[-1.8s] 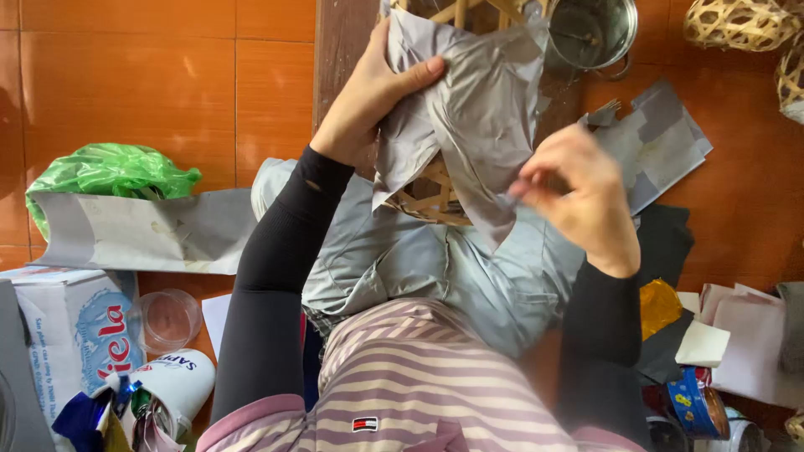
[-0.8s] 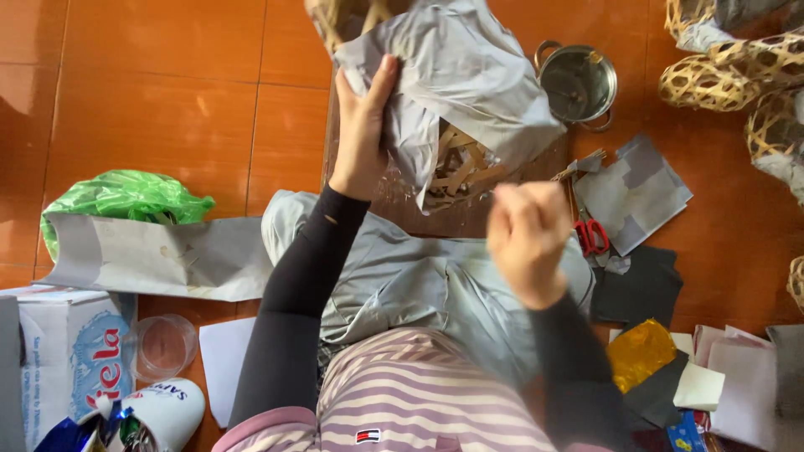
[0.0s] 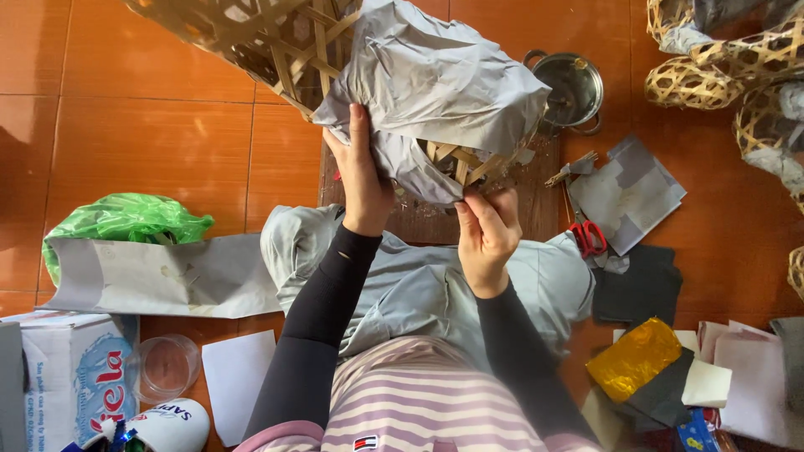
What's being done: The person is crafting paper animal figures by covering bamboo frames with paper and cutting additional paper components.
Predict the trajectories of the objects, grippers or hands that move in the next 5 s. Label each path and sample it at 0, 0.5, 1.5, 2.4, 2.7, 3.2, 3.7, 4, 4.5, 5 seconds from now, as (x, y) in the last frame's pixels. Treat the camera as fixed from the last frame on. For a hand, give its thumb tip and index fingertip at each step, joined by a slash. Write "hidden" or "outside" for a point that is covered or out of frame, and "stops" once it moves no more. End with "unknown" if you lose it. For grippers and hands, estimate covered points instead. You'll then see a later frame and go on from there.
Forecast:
bamboo animal frame covered with grey paper: (383, 69) (389, 68) (485, 79) (457, 79) (463, 81) (461, 81) (425, 81) (445, 26) outside outside
left hand: (358, 114)/(339, 98) (362, 105)/(353, 89) (377, 172)/(368, 158) (372, 167)/(361, 147) (369, 167)/(361, 152) (378, 185)/(355, 139) (366, 153)/(367, 125) (370, 101)/(378, 88) (377, 119)/(390, 88) (416, 262)/(407, 217)
right hand: (462, 198)/(471, 190) (513, 214)/(506, 201) (473, 187)/(488, 163) (490, 172)/(492, 163) (476, 177)/(483, 170) (509, 182)/(510, 173) (473, 209)/(494, 182) (448, 189)/(449, 180) (472, 39)/(454, 37) outside

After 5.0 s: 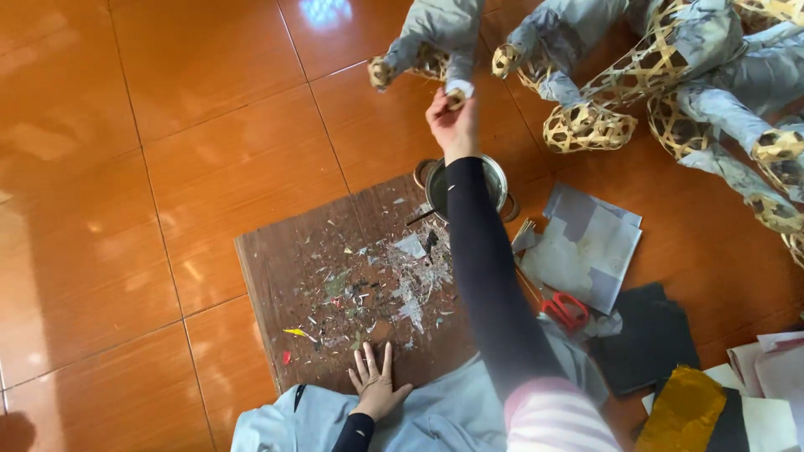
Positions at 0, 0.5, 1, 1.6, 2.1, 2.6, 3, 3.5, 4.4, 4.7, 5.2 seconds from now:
bamboo animal frame covered with grey paper: (440, 25) (486, 56) (486, 56) hidden hidden hidden hidden hidden hidden hidden hidden
folded stack of red and white paper: (773, 374) (773, 374) (773, 374) (773, 374) (773, 374) (773, 374) (773, 374) (773, 374) outside outside outside
left hand: (413, 388)/(387, 342) (406, 370)/(382, 332) (336, 341)/(332, 333) (330, 313)/(340, 312) (434, 366)/(438, 356) outside/(611, 438) outside outside outside outside outside
right hand: (466, 85)/(445, 89) (492, 235)/(456, 273) (627, 401)/(563, 415) outside outside outside outside outside outside outside outside

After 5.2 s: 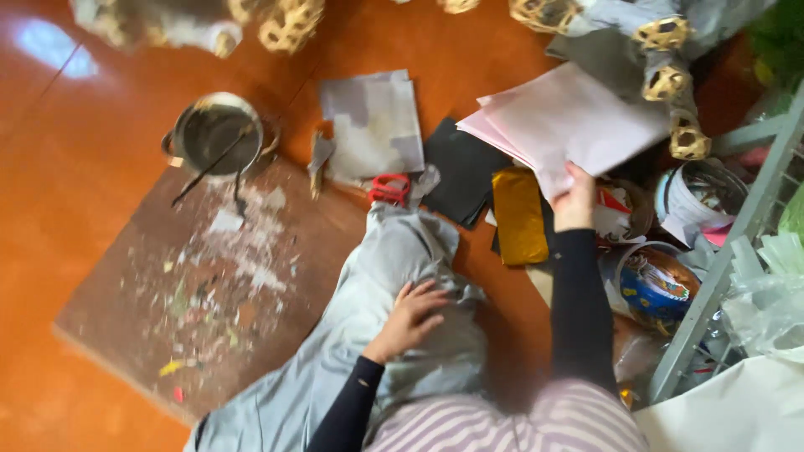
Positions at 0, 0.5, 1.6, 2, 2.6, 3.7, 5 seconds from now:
folded stack of red and white paper: (565, 126) (432, 212) (216, 322) (208, 328) (191, 340) stops
left hand: (440, 321)/(445, 302) (240, 364)/(249, 347) (222, 358)/(213, 353) (214, 362)/(204, 358) (205, 358)/(193, 352) (197, 361)/(187, 356) (196, 361)/(186, 355)
right hand: (569, 160)/(567, 152) (556, 169)/(554, 182) (297, 342)/(285, 326) outside (268, 386)/(255, 369) (271, 379)/(281, 367) (264, 383)/(270, 375)

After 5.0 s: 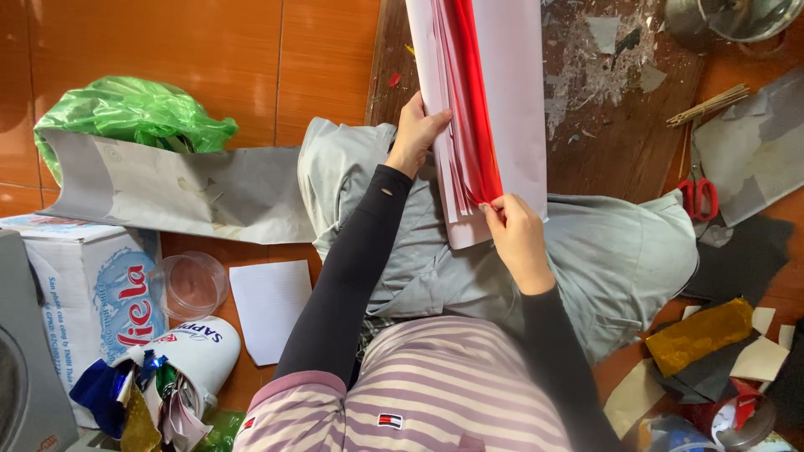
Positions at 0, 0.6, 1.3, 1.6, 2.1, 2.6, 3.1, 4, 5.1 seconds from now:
folded stack of red and white paper: (484, 100) (479, 96) (478, 102) (484, 98) (481, 94) (473, 98) (480, 94) (511, 66) (525, 71)
red paper sheet with white back: hidden hidden (477, 142) (566, 99) (594, 125) (612, 116) (589, 141) (588, 112) (149, 136)
left hand: (449, 110)/(446, 94) (445, 108)/(441, 91) (441, 134)/(429, 118) (437, 127)/(423, 107) (441, 143)/(412, 109) (456, 214)/(430, 165) (423, 226)/(425, 165) (446, 106)/(431, 102) (183, 103)/(156, 98)
right hand: (485, 206)/(495, 208) (483, 205)/(485, 200) (531, 193)/(536, 193) (620, 203)/(625, 194) (511, 187)/(527, 168) (502, 191)/(501, 175) (554, 171)/(540, 165) (581, 158)/(571, 146) (562, 176)/(561, 160)

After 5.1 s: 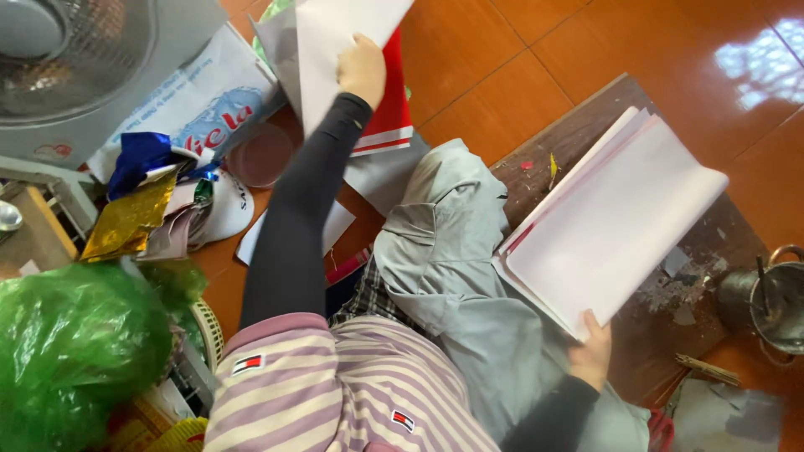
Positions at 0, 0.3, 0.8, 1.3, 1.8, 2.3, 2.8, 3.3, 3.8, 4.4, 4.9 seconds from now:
folded stack of red and white paper: (612, 220) (611, 220) (606, 230) (610, 217) (608, 226) (614, 232) stops
left hand: (365, 51)/(351, 33) (423, 104)/(396, 71) (551, 222)/(540, 205) (560, 227)/(558, 227) (567, 231)/(568, 228) (577, 238)/(577, 234) stops
right hand: (588, 311)/(592, 299) (578, 306)/(578, 296) (584, 319)/(587, 307) (555, 362)/(556, 315) outside (579, 290)/(593, 288) (567, 283)/(574, 296) (574, 290)/(575, 284) (563, 285)/(568, 293) (576, 287)/(586, 282) (560, 282)/(568, 291)

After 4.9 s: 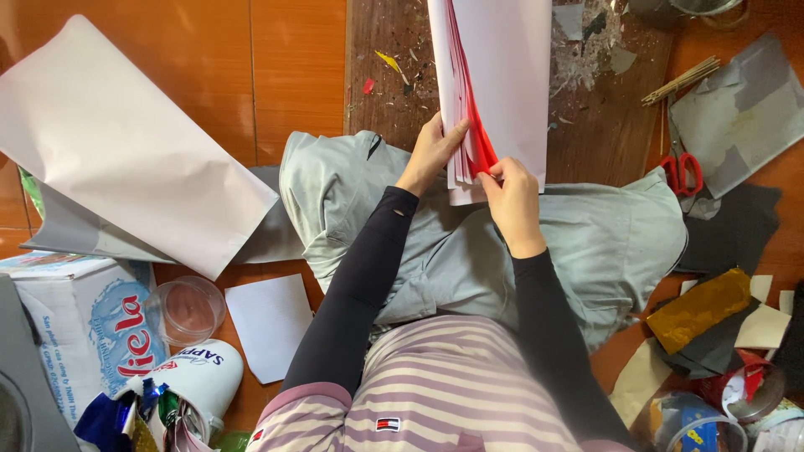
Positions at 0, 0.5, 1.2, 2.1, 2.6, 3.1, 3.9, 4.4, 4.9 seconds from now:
folded stack of red and white paper: (494, 83) (494, 86) (498, 82) (449, 81) (435, 75) (438, 80) (424, 80) (445, 81) (475, 66)
red paper sheet with white back: hidden hidden (482, 137) (550, 104) (542, 91) (542, 93) (523, 92) (546, 86) (326, 102)
left hand: (466, 119)/(466, 114) (465, 123)/(465, 118) (466, 135)/(465, 128) (413, 126)/(405, 118) (400, 111)/(405, 104) (400, 114)/(402, 111) (356, 180)/(354, 147) (369, 124)/(340, 106) (269, 101)/(249, 72)
right hand: (480, 173)/(492, 174) (478, 177)/(485, 174) (477, 176)/(490, 185) (495, 182)/(499, 160) (495, 162)/(494, 182) (478, 187)/(479, 182) (509, 146)/(495, 146) (518, 164)/(509, 154) (533, 160)/(526, 158)

